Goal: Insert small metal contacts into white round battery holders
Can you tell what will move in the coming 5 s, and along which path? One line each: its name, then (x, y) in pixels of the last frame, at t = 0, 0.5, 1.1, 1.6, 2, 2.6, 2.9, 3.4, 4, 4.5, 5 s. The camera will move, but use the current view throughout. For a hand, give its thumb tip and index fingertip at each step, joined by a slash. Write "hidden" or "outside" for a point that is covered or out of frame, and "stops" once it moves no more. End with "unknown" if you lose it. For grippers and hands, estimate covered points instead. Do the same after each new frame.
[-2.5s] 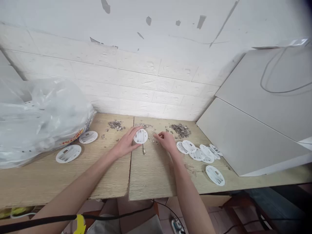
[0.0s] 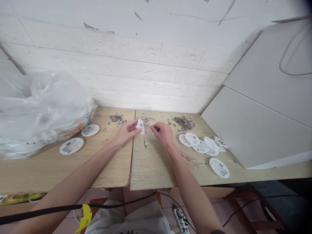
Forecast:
white round battery holder: (140, 126) (140, 126) (139, 125) (137, 124) (137, 123) (132, 122) (134, 123) (137, 124) (142, 128) (141, 127) (136, 124)
thin dark-handled screwdriver: (153, 127) (152, 128) (158, 126) (157, 129) (158, 128) (155, 127) (154, 127) (155, 126) (151, 124) (156, 124) (161, 125)
left hand: (143, 129)/(142, 119) (143, 130)/(142, 120) (139, 125)/(140, 120) (139, 124)/(140, 120) (137, 121)/(138, 121) (129, 115)/(133, 119) (132, 118)/(135, 121) (138, 124)/(138, 119) (143, 134)/(142, 122) (142, 131)/(141, 121) (133, 120)/(136, 121)
right hand: (151, 126)/(151, 130) (150, 126)/(151, 130) (155, 126)/(155, 130) (158, 134)/(158, 134) (158, 129)/(160, 133) (157, 131)/(154, 131) (158, 130)/(153, 130) (155, 128)/(151, 126) (148, 127)/(146, 126) (154, 127)/(153, 127) (163, 128)/(161, 128)

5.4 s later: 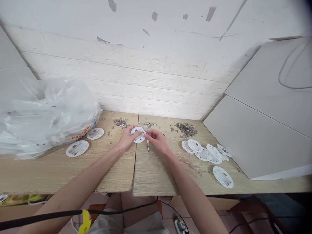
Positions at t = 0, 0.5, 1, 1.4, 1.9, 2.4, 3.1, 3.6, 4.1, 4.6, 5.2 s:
white round battery holder: (138, 135) (141, 136) (143, 136) (144, 135) (145, 138) (143, 139) (143, 145) (143, 148) (143, 148) (144, 138) (144, 136)
thin dark-handled screwdriver: (149, 135) (149, 138) (150, 141) (152, 138) (151, 136) (151, 137) (148, 138) (147, 138) (148, 135) (153, 130) (153, 134)
left hand: (143, 132)/(140, 129) (144, 136)/(144, 135) (144, 137)/(141, 140) (146, 135)/(145, 135) (147, 136)/(146, 136) (144, 136)/(144, 135) (144, 139)/(143, 139) (143, 143)/(142, 144) (143, 143)/(142, 143) (144, 130)/(146, 135) (146, 135)/(143, 132)
right hand: (144, 134)/(144, 134) (148, 137)/(144, 136) (148, 137)/(144, 136) (148, 134)/(146, 133) (148, 134)/(146, 132) (146, 135)/(144, 134) (145, 139)/(145, 139) (146, 144)/(146, 144) (146, 144)/(145, 144) (145, 135)/(147, 136) (146, 134)/(146, 135)

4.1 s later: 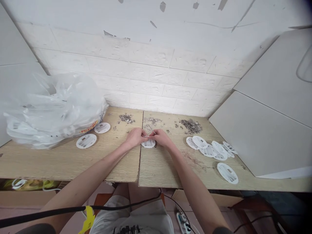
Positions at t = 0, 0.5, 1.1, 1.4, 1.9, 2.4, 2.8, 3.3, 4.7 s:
white round battery holder: (148, 142) (149, 133) (150, 131) (149, 131) (150, 132) (150, 132) (153, 127) (150, 125) (150, 125)
thin dark-handled screwdriver: (153, 131) (158, 126) (158, 129) (158, 130) (158, 129) (156, 129) (162, 129) (159, 125) (157, 132)
left hand: (148, 138)/(147, 138) (150, 125)/(151, 130) (152, 130)/(149, 127) (151, 130)/(148, 126) (149, 131)/(148, 125) (150, 132)/(148, 126) (148, 125)/(150, 119) (150, 127)/(151, 119) (152, 129)/(151, 120)
right hand: (151, 139)/(150, 138) (151, 130)/(153, 131) (151, 129)/(151, 131) (151, 129)/(151, 131) (150, 131)/(150, 132) (148, 132)/(149, 132) (154, 127)/(155, 128) (158, 123)/(155, 125) (156, 131)/(155, 137)

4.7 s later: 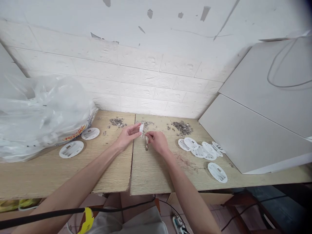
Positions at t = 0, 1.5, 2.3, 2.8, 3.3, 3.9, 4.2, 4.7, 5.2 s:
thin dark-handled screwdriver: (149, 136) (153, 131) (161, 126) (148, 134) (149, 135) (150, 135) (149, 136) (145, 134) (144, 134)
left hand: (143, 133)/(142, 124) (138, 133)/(142, 127) (139, 127)/(140, 126) (139, 127)/(140, 124) (139, 127)/(140, 126) (138, 126)/(140, 127) (139, 127)/(141, 126) (141, 128)/(140, 126) (138, 126)/(138, 127)
right hand: (147, 135)/(147, 141) (147, 128)/(148, 131) (159, 123)/(157, 120) (148, 134)/(145, 138) (148, 135)/(145, 136) (149, 135)/(148, 140) (149, 136)/(150, 142) (150, 138)/(148, 141) (148, 138)/(144, 136)

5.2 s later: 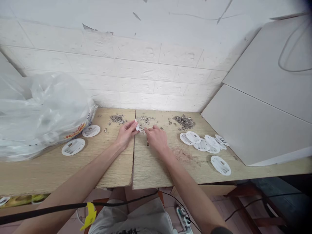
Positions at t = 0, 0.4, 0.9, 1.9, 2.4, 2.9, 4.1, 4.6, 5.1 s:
white round battery holder: (137, 126) (137, 125) (138, 125) (138, 122) (143, 128) (141, 130) (141, 144) (140, 145) (139, 135)
thin dark-handled screwdriver: (145, 129) (145, 130) (146, 129) (151, 125) (152, 125) (149, 129) (141, 133) (140, 135) (143, 128)
left hand: (138, 122)/(138, 122) (136, 120)/(138, 122) (138, 121)/(139, 123) (136, 119)/(138, 119) (142, 126)/(139, 124) (144, 128)/(141, 127) (141, 139)/(138, 142) (141, 139)/(137, 142) (143, 131)/(142, 131)
right hand: (149, 133)/(145, 132) (149, 132)/(147, 135) (149, 131)/(148, 136) (149, 125)/(147, 126) (147, 125)/(148, 125) (146, 127)/(147, 128) (144, 141)/(145, 141) (144, 141)/(144, 140) (141, 130)/(143, 130)

